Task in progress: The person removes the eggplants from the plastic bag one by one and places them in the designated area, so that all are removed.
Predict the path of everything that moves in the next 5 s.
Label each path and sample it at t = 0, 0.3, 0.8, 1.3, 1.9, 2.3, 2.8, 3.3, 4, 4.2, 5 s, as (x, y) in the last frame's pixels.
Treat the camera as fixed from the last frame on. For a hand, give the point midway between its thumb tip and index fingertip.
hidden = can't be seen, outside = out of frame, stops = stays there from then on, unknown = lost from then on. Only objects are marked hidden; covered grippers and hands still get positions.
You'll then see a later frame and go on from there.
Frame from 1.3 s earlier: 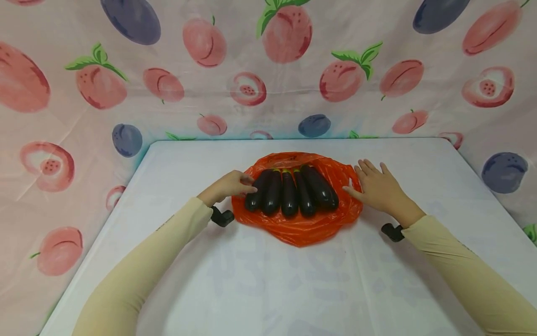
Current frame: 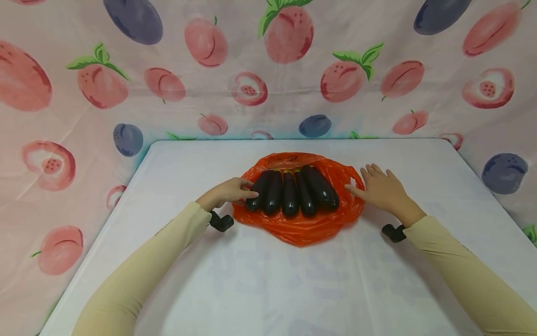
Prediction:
dark purple eggplant: (259, 189) (259, 190) (261, 189) (262, 187) (264, 186) (265, 184) (262, 181) (259, 174) (254, 168) (251, 165) (231, 154)
left hand: (258, 191) (259, 191) (260, 191) (260, 190) (262, 190) (261, 191) (259, 189) (255, 183) (250, 177) (248, 175) (228, 164)
right hand: (354, 179) (352, 177) (354, 171) (356, 165) stops

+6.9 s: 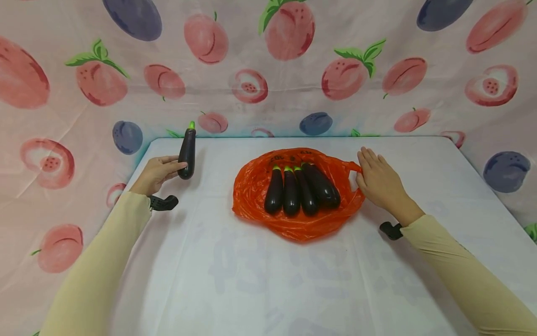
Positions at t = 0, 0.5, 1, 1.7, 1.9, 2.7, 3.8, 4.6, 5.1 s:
dark purple eggplant: (187, 152) (190, 157) (191, 157) (193, 158) (195, 158) (196, 159) stops
left hand: (186, 160) (190, 164) stops

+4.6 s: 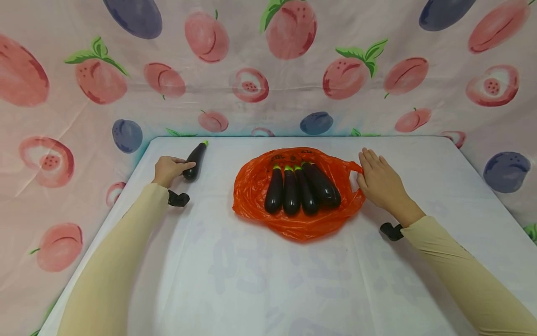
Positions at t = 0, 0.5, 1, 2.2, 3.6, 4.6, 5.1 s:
left hand: (192, 164) (195, 163) (195, 163) (193, 160) (195, 145) (226, 152) (237, 158)

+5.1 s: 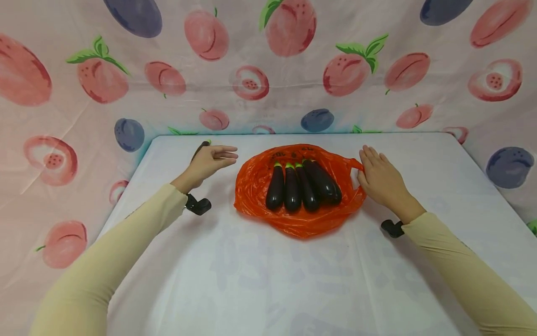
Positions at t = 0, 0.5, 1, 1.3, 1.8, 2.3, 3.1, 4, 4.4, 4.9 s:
left hand: (238, 156) (248, 162) (258, 166) (263, 169) (268, 174) (270, 177) (274, 181) stops

